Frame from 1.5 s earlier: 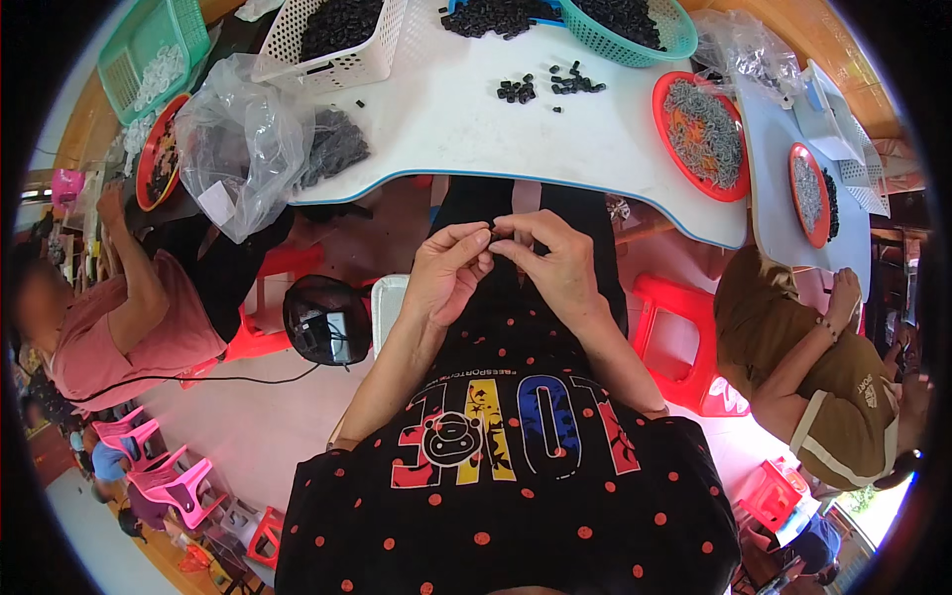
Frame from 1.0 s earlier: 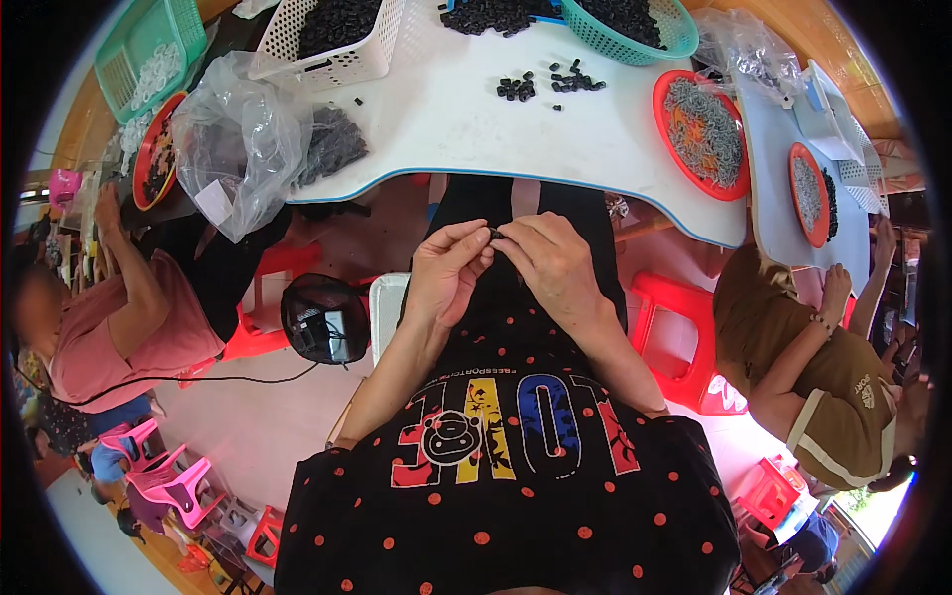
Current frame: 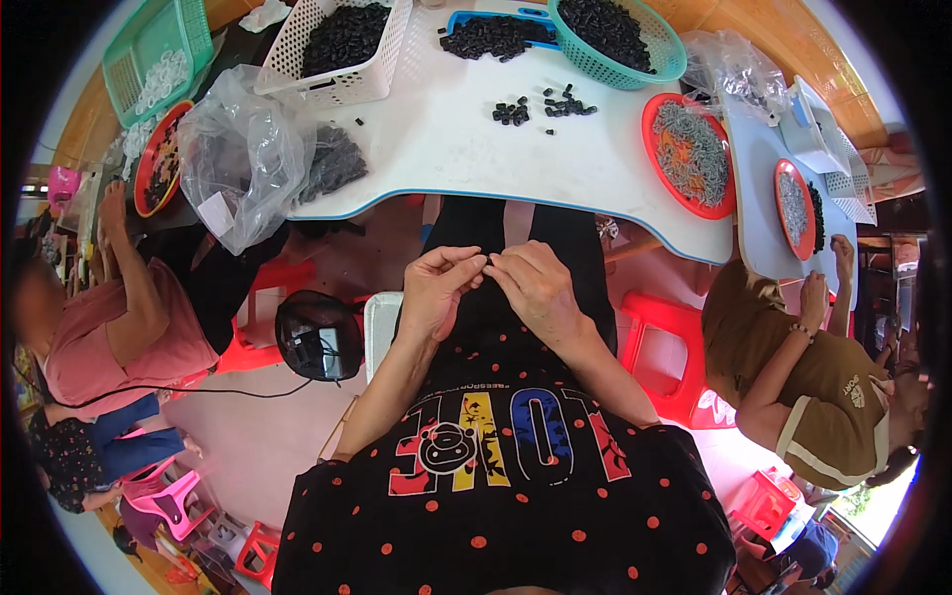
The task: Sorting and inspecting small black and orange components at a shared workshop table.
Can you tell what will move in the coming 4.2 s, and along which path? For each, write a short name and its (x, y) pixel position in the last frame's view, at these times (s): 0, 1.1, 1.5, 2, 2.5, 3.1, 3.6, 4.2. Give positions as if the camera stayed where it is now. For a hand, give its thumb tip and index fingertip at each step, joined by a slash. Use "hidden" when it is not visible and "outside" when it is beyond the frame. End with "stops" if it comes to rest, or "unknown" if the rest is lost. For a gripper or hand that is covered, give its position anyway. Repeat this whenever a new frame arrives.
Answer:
black plastic housing: (486, 262) (485, 262) (484, 263) (485, 263) (480, 240) (482, 238) (480, 245) (472, 236)
left hand: (470, 275)/(470, 264) (477, 308)/(487, 289) (468, 270)/(474, 253) (470, 273)/(481, 249) (461, 258)/(470, 249) (461, 255)/(468, 251) (465, 262)/(471, 257) (453, 249)/(459, 246)
right hand: (489, 286)/(493, 279) (483, 323)/(475, 303) (474, 296)/(468, 266) (469, 297)/(462, 266) (481, 271)/(491, 260) (484, 268)/(486, 257) (483, 277)/(486, 263) (563, 162)/(566, 159)

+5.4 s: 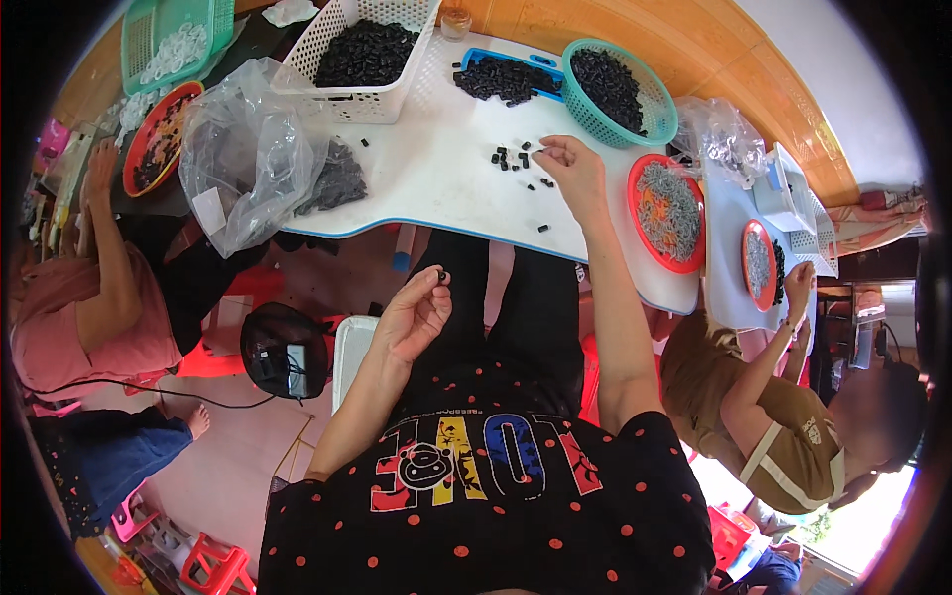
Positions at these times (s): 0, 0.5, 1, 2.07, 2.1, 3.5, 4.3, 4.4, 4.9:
black plastic housing: (443, 277) (451, 276) (438, 283) (459, 268) (460, 268) (487, 307) (500, 283) stops
black plastic cylinder: (543, 228) (543, 221) (560, 183) stops
left hand: (424, 290)/(430, 284) (432, 285)/(439, 280) (419, 297)/(425, 290) (440, 289)/(444, 274) (441, 289)/(445, 274) (470, 319)/(481, 307) (481, 300)/(490, 281) (479, 299)/(488, 284) (482, 304)/(485, 291)
right hand: (536, 171)/(536, 164) (543, 225)/(540, 220) (562, 191)/(555, 189) (467, 291)/(463, 280) (467, 290)/(463, 279) (480, 335)/(476, 313) (490, 311)/(498, 286) (500, 311)/(511, 294) (490, 315)/(500, 305)

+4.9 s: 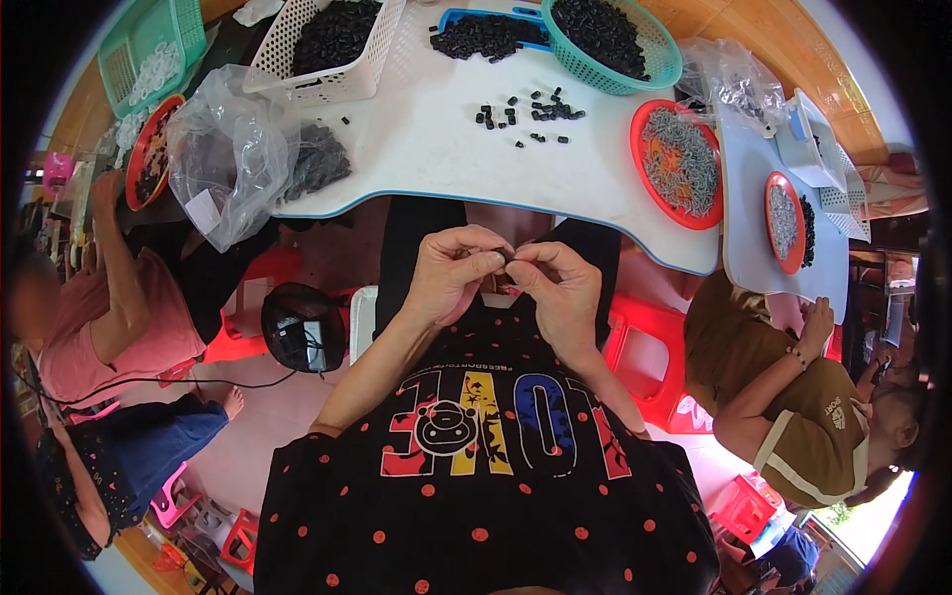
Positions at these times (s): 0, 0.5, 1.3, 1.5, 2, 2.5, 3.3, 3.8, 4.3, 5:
black plastic housing: (504, 256) (509, 262) (505, 275) (485, 245) hidden hidden hidden hidden hidden hidden
left hand: (489, 271)/(492, 258) (496, 281)/(498, 269) (494, 292)/(502, 263) (463, 259)/(473, 243) (371, 46)/(371, 39) (479, 117)/(481, 110) (476, 177)/(477, 167) (486, 178)/(487, 166) (474, 173)/(475, 159) (461, 168)/(462, 153)
right hand: (499, 283)/(509, 272) (513, 285)/(517, 274) (494, 307)/(488, 276) (523, 300)/(510, 256) (538, 287)/(541, 267) (538, 274)/(537, 258) (595, 276)/(588, 267) (676, 206)/(677, 202) stops

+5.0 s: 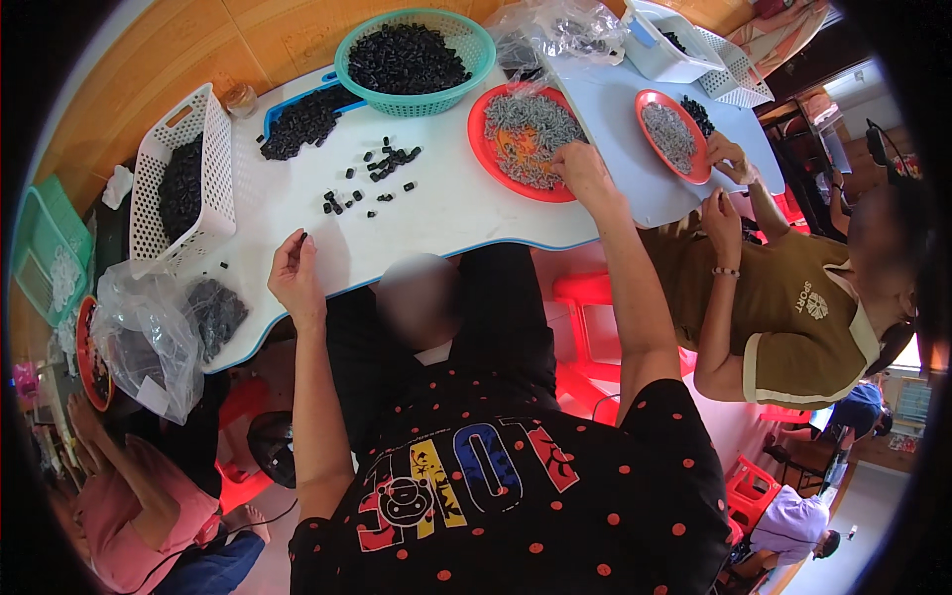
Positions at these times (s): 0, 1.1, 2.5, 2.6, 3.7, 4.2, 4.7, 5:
black plastic housing: (303, 235) (359, 309) (341, 327) (340, 327) (346, 345) (365, 344) hidden hidden
left hand: (337, 260)/(331, 245) (368, 339)/(357, 324) (349, 354)/(340, 339) (350, 353)/(341, 338) (348, 364)/(345, 328) (363, 362)/(369, 329) (169, 242)/(177, 228) (334, 224)/(332, 220)
right hand: (555, 184)/(556, 181) (368, 333)/(366, 323) (365, 275)/(358, 272) (362, 287)/(354, 286) (360, 372)/(341, 347) (368, 375)/(351, 352) (479, 316)/(478, 302) (514, 317)/(513, 310)

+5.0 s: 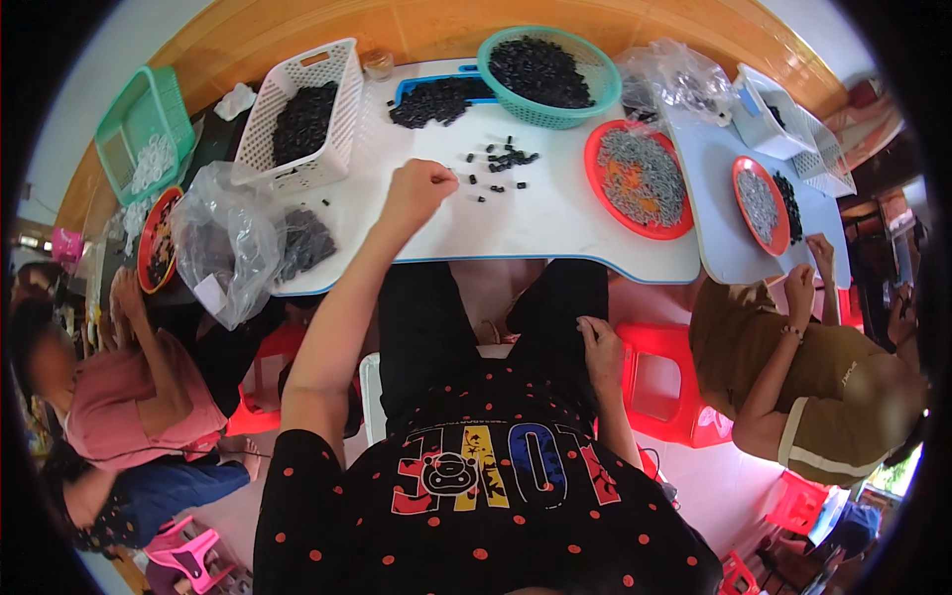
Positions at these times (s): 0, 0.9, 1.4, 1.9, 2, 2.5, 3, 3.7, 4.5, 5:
black plastic housing: hidden (435, 212) (435, 215) (435, 210) (436, 210) (506, 253) (484, 268) (463, 271) (444, 275) (448, 276)
small black plastic cap: (480, 199) (480, 199) (480, 199) (480, 199) (480, 199) (480, 199) (480, 199) (490, 205) (445, 275) (451, 275)
small metal spring: hidden hidden hidden hidden hidden (556, 230) (485, 267) hidden hidden hidden
left hand: (447, 197)/(444, 194) (455, 254)/(451, 246) (453, 253)/(452, 242) (450, 239)/(450, 226) (448, 238)/(448, 224) (493, 283)/(494, 262) (478, 300)/(478, 279) unknown
right hand: (582, 335)/(583, 329) (651, 224)/(651, 219) (641, 211)/(640, 206) (640, 213)/(635, 207) (641, 211)/(635, 206) (562, 244)/(549, 237) (488, 295)/(486, 272) (489, 223)/(488, 210) (453, 294)/(447, 281) (456, 299)/(456, 286)

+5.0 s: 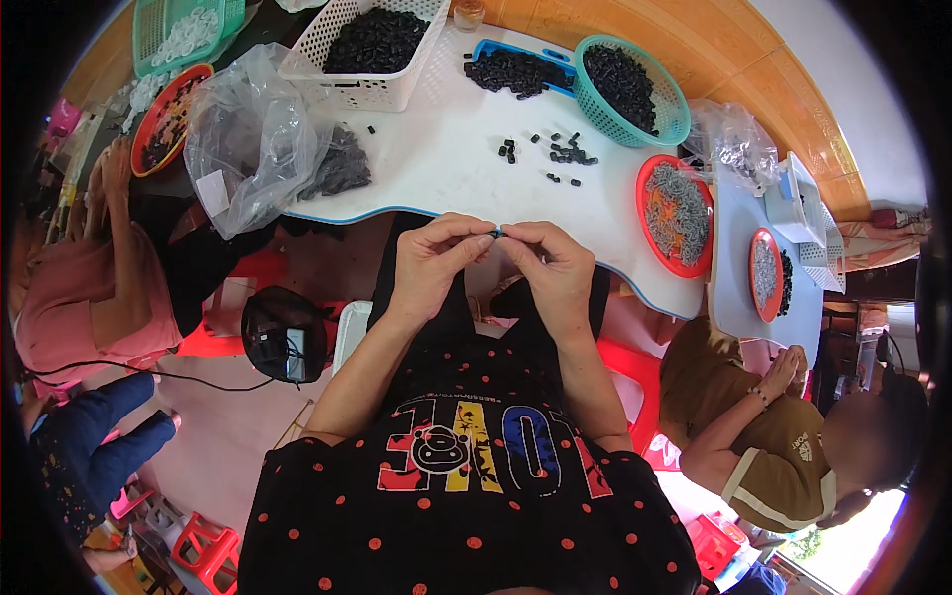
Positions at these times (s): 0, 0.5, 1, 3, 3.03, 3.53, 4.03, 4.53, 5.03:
black plastic housing: (494, 234) (489, 257) (480, 271) hidden hidden hidden hidden hidden hidden
black plastic housing: hidden hidden hidden (483, 152) (485, 152) (513, 206) (499, 223) (526, 234) (536, 255)
small metal spring: hidden hidden hidden hidden hidden hidden hidden (673, 223) (557, 261)
left hand: (478, 261)/(484, 243) (474, 269)/(483, 246) (464, 286)/(478, 265) (496, 194)/(499, 186) (496, 193)/(499, 185) (503, 231)/(505, 215) (494, 245)/(495, 232) (517, 257)/(522, 242) (523, 283)/(530, 259)
right hand: (496, 259)/(498, 246) (484, 289)/(484, 260) (471, 306)/(462, 270) (671, 232)/(672, 229) (672, 232)/(674, 229) (634, 238)/(638, 230) (678, 231)/(676, 222) (664, 235)/(660, 228) (562, 277)/(569, 245)

